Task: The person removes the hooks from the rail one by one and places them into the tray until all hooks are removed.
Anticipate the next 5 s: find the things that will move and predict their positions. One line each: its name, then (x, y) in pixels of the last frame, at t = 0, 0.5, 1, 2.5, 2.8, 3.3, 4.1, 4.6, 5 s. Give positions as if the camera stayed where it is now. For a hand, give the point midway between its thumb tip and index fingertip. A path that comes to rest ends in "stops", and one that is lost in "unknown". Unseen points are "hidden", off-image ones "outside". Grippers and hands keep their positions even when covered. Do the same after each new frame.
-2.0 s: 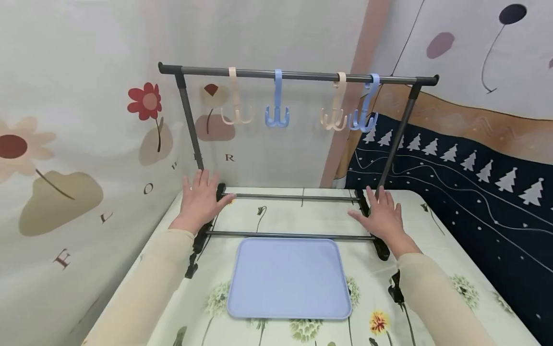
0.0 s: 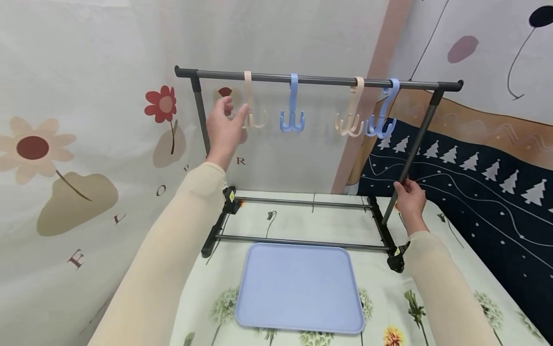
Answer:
beige plastic four-prong hook: (250, 102) (250, 102) (250, 95) (248, 79) (242, 89) (247, 131) (287, 194) (304, 216) (316, 235)
left hand: (231, 100) (239, 93) (242, 93) (240, 76) (235, 84) (241, 125) (282, 191) (299, 213) (311, 228)

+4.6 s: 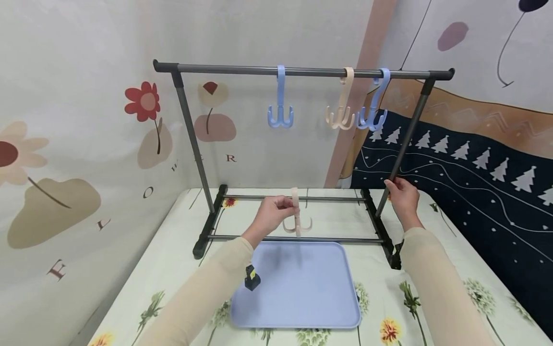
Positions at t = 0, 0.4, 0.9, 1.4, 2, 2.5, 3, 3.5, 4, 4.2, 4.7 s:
beige plastic four-prong hook: (296, 213) (309, 232) (317, 243) (318, 248) stops
left hand: (291, 210) (304, 225) (311, 238) (312, 243) (299, 229) (283, 192) (264, 156) (258, 123) (267, 97) (270, 91) (274, 90)

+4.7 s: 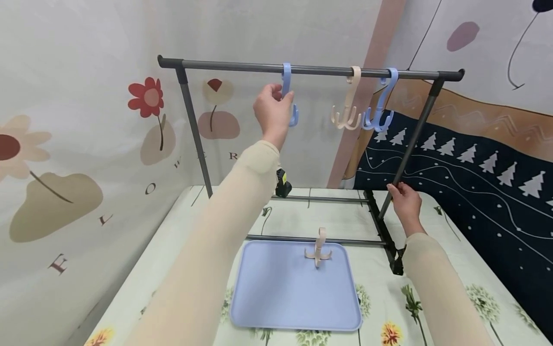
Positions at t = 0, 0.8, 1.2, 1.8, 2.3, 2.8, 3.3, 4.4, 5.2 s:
blue plastic four-prong hook: (287, 96) (286, 95) (287, 95) (284, 80) (284, 85) (277, 124) (273, 161) (277, 222) (281, 241)
left hand: (280, 89) (280, 90) (280, 93) (278, 81) (278, 84) (273, 121) (268, 160) (273, 221) (275, 238)

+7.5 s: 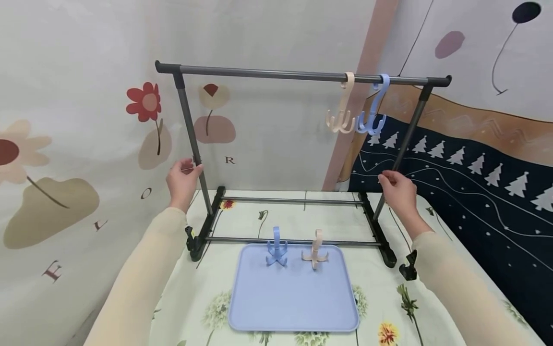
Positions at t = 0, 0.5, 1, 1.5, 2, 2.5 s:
blue plastic four-prong hook: (376, 106) (376, 106) (376, 106) (376, 104) (377, 102) (380, 88)
right hand: (376, 172) (388, 127) (376, 102) (365, 101) (367, 98) (373, 84)

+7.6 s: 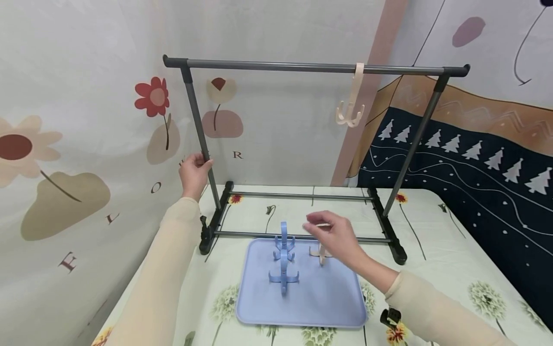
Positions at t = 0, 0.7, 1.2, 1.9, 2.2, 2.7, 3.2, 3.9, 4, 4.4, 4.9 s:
beige plastic four-prong hook: (353, 97) (353, 97) (353, 97) (353, 96) (354, 95) (357, 90) (356, 77) (347, 130) (347, 142) (338, 194) (328, 246)
right hand: (297, 223) (335, 146) (351, 102) (347, 91) (347, 90) (351, 83) (348, 72) (338, 126) (338, 138) (328, 193) (318, 246)

